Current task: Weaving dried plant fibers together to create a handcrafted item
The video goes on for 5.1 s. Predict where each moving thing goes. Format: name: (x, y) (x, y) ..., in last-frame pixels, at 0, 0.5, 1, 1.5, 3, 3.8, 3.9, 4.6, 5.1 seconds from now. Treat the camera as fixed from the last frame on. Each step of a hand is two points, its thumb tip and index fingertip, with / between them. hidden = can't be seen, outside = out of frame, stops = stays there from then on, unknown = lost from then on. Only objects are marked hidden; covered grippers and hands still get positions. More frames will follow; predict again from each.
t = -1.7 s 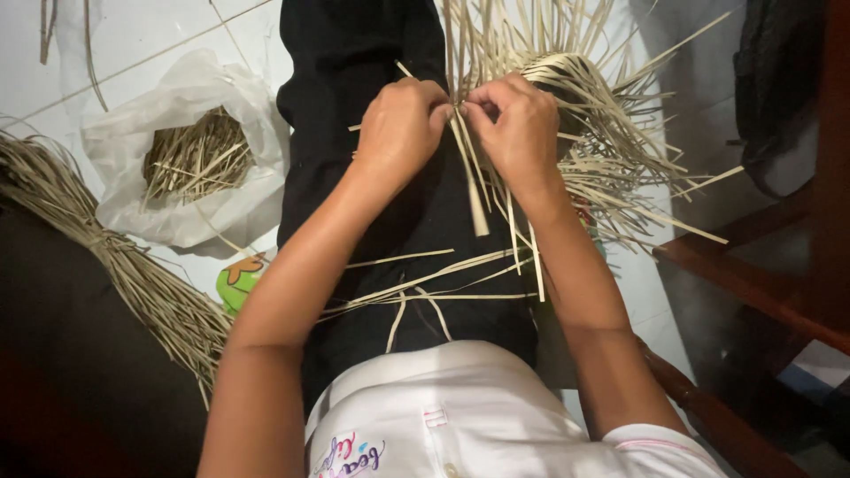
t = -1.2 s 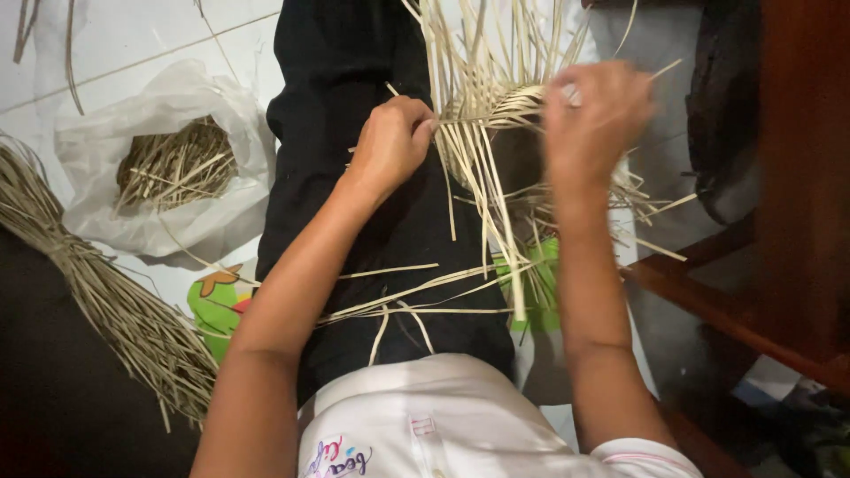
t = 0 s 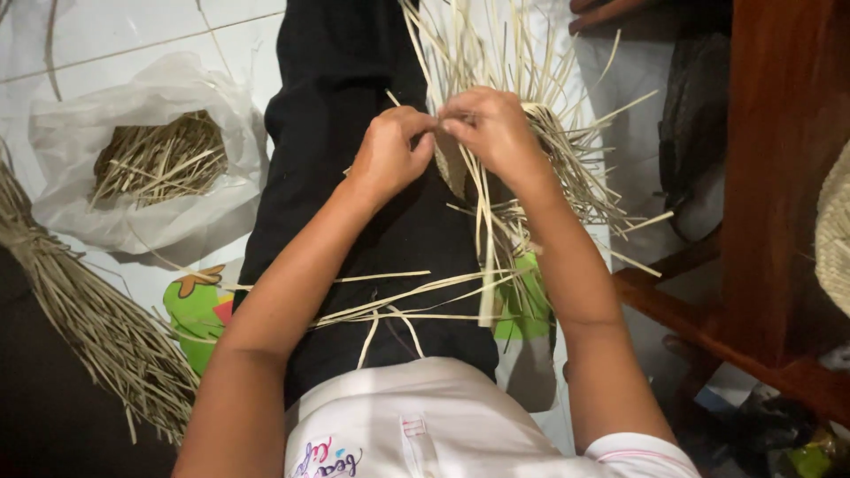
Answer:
partly woven straw basket: (502, 153) (503, 152) (505, 150) (509, 152) (528, 157) (519, 160) (518, 160) (516, 160) (502, 157)
left hand: (426, 137)/(439, 128) (436, 127)/(444, 127) (434, 128)/(443, 125) (445, 130)/(430, 144) (469, 130)/(459, 134) (467, 132)/(456, 141) (468, 128)/(452, 141) (425, 128)/(419, 136) (422, 125)/(425, 123)
right hand: (444, 122)/(438, 115) (445, 134)/(444, 138) (449, 121)/(456, 122) (456, 95)/(467, 102) (501, 135)/(507, 131) (481, 117)/(494, 124) (487, 121)/(500, 119) (399, 188)/(387, 178) (453, 179)/(461, 119)

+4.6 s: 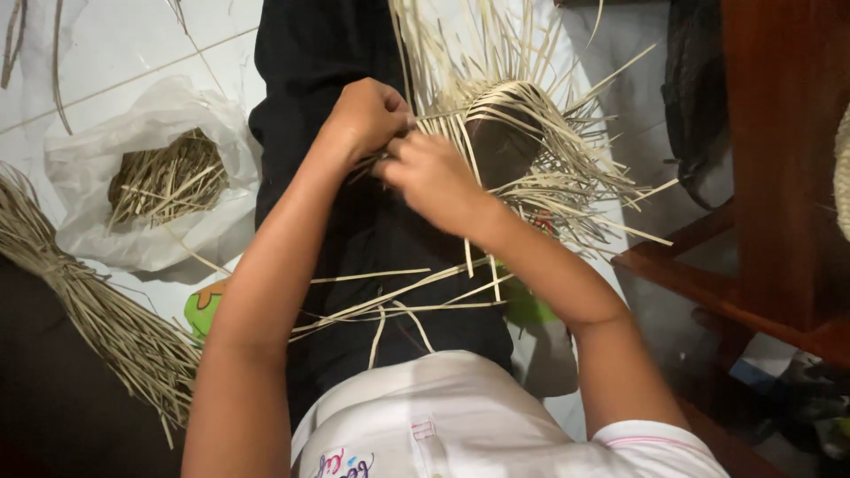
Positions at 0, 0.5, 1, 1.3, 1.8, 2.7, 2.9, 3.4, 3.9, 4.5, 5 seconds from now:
partly woven straw basket: (502, 139) (489, 138) (484, 141) (480, 141) (482, 148) (481, 145) (478, 143) (480, 140) (482, 141) (492, 137) (490, 135)
left hand: (410, 119)/(405, 127) (408, 117)/(411, 114) (401, 118)/(406, 115) (400, 117)/(404, 122) (398, 119)/(404, 121) (401, 116)/(405, 122) (402, 115)/(407, 120) (402, 118)/(407, 118) (408, 118)/(411, 115) (416, 120)/(426, 117) (411, 116)/(418, 106)
right hand: (385, 180)/(373, 171) (439, 165)/(441, 105) (406, 111)/(417, 97) (443, 175)/(482, 141) (386, 259)/(391, 255) (475, 202)/(485, 171) (445, 150)/(498, 75) (412, 106)/(418, 100) (412, 108)/(416, 111) (421, 105)/(429, 104) (414, 107)/(419, 108)

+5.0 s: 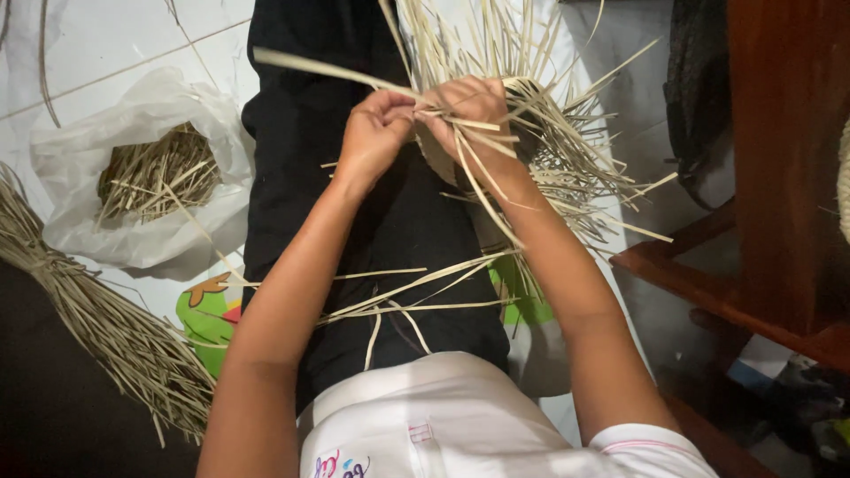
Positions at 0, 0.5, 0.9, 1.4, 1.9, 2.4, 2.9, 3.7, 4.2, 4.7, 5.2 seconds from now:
left hand: (409, 116)/(416, 106) (409, 115)/(423, 111) (411, 115)/(424, 112) (414, 109)/(420, 120) (414, 109)/(415, 118) (418, 115)/(413, 116) (415, 110)/(408, 121) (420, 122)/(410, 131) stops
right hand: (412, 107)/(417, 108) (413, 97)/(426, 107) (408, 108)/(407, 107) (420, 124)/(431, 119) (411, 136)/(426, 133) (422, 102)/(427, 101) (417, 152)/(425, 140) (415, 130)/(431, 112) (424, 128)/(426, 115) (416, 86)/(427, 96) (419, 100)/(429, 99)

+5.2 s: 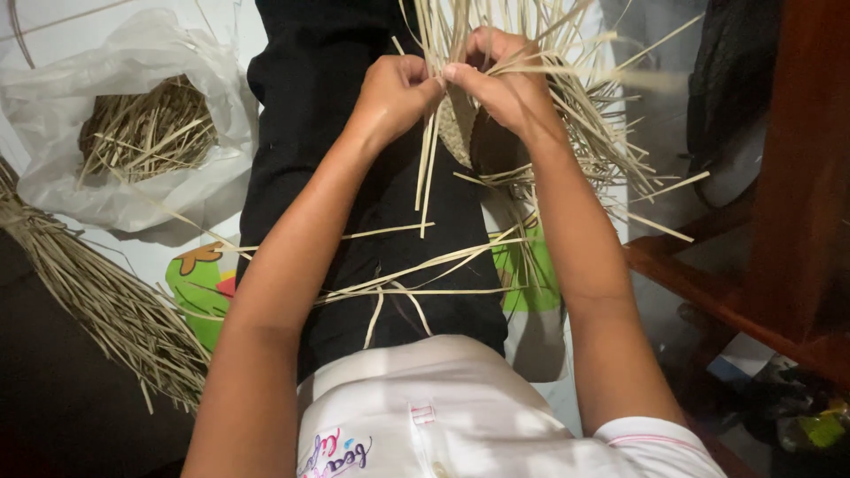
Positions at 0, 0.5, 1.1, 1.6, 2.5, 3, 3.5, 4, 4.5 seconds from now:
partly woven straw basket: (507, 119) (511, 118) (519, 113) (521, 113) (517, 121) (514, 121) (517, 120) (520, 123) (525, 120)
left hand: (443, 77)/(425, 99) (454, 81)/(430, 101) (463, 78)/(449, 94) (464, 74)/(446, 91) (460, 94)/(457, 95) (459, 88)/(456, 95) (467, 73)/(457, 90) (467, 84)/(451, 94) (472, 78)/(456, 93)
right hand: (448, 69)/(459, 69) (456, 96)/(453, 92) (471, 83)/(468, 81) (464, 109)/(474, 94) (472, 76)/(481, 74) (477, 66)/(487, 75) (476, 93)/(479, 90) (476, 62)/(495, 72) (481, 87)/(475, 79)

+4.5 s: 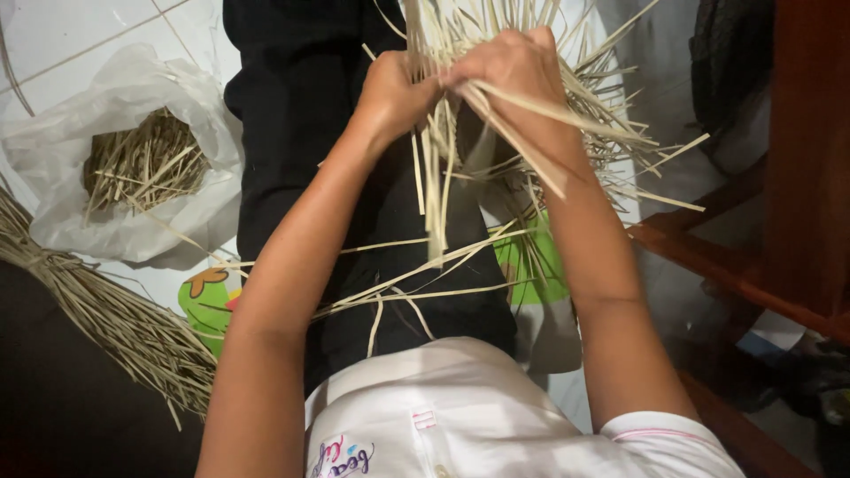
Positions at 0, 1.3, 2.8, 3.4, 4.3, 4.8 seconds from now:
left hand: (444, 76)/(430, 94) (454, 79)/(449, 82) (462, 76)/(441, 85) (469, 80)/(466, 74) (461, 82)/(443, 75) (459, 79)/(444, 80)
right hand: (451, 85)/(445, 78) (460, 66)/(472, 63) (471, 50)/(460, 32) (469, 73)/(472, 71) (494, 95)/(498, 96) (477, 93)/(489, 93)

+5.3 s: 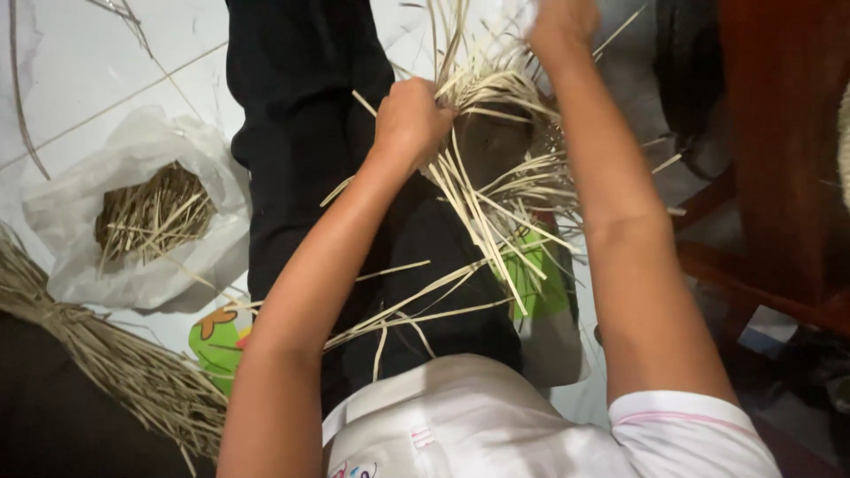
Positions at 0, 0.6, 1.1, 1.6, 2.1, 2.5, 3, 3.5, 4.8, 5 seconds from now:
partly woven straw basket: (494, 130) (492, 137) (480, 145) (484, 143) (490, 128) (492, 122) (493, 127) (488, 139) stops
left hand: (453, 112)/(433, 111) (425, 73)/(400, 59) (396, 182)/(410, 184) (400, 131)/(411, 122) (429, 63)/(423, 62) (431, 48)/(434, 63) (434, 56)/(443, 65) (377, 87)/(384, 56) (469, 127)/(463, 120) (466, 131)/(464, 123)

